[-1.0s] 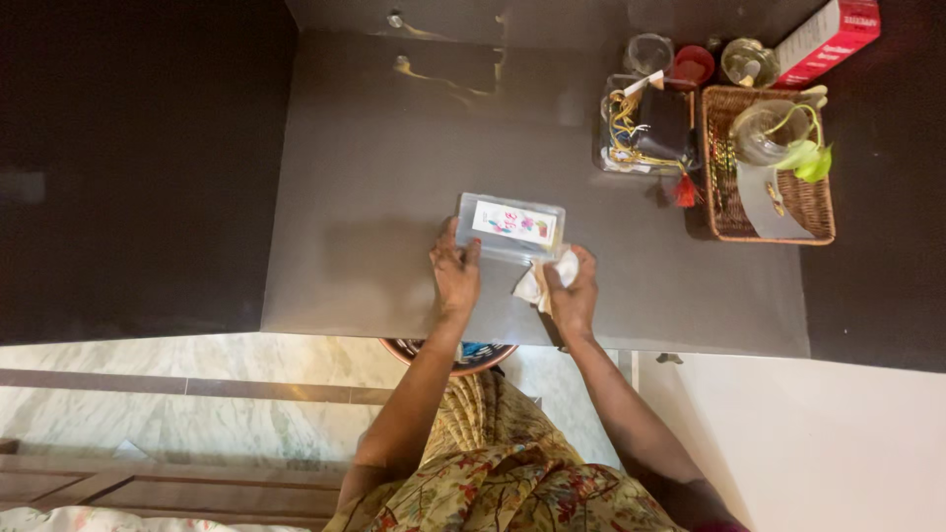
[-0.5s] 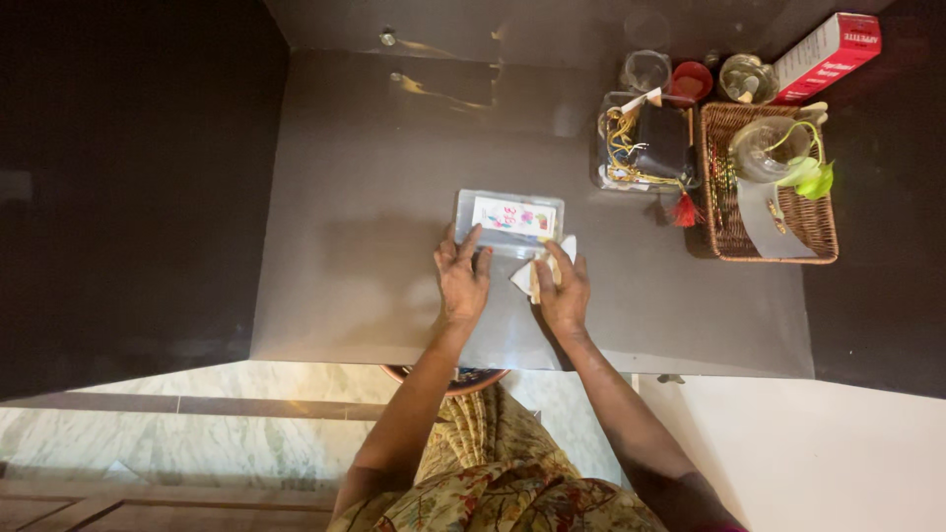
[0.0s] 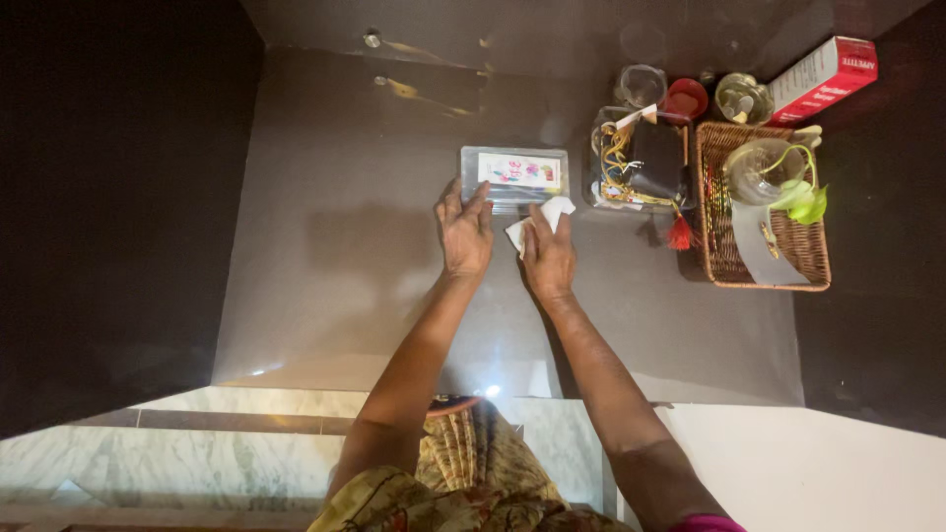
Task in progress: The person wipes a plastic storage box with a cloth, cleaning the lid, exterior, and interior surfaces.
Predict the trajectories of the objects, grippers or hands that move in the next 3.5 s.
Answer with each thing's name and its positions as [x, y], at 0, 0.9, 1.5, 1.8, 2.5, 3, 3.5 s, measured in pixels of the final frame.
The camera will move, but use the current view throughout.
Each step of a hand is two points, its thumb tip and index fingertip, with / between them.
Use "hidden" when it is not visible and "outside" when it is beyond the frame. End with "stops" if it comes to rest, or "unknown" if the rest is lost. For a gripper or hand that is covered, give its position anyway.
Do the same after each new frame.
clear plastic storage box with label: [514, 176] [541, 107] [549, 99] [533, 101] stops
white cloth: [540, 223] [559, 144] [556, 135] [555, 137] [511, 180] [481, 270] [446, 318]
left hand: [487, 206]/[486, 183] [507, 135]/[516, 105] [515, 152]/[527, 94] [514, 145]/[504, 86] [494, 199]/[496, 157] [472, 286]/[472, 259] [445, 343]/[443, 319]
right hand: [528, 227]/[534, 205] [543, 156]/[559, 124] [543, 150]/[559, 114] [544, 151]/[556, 120] [509, 189]/[527, 150] [480, 278]/[489, 241] [451, 336]/[451, 298]

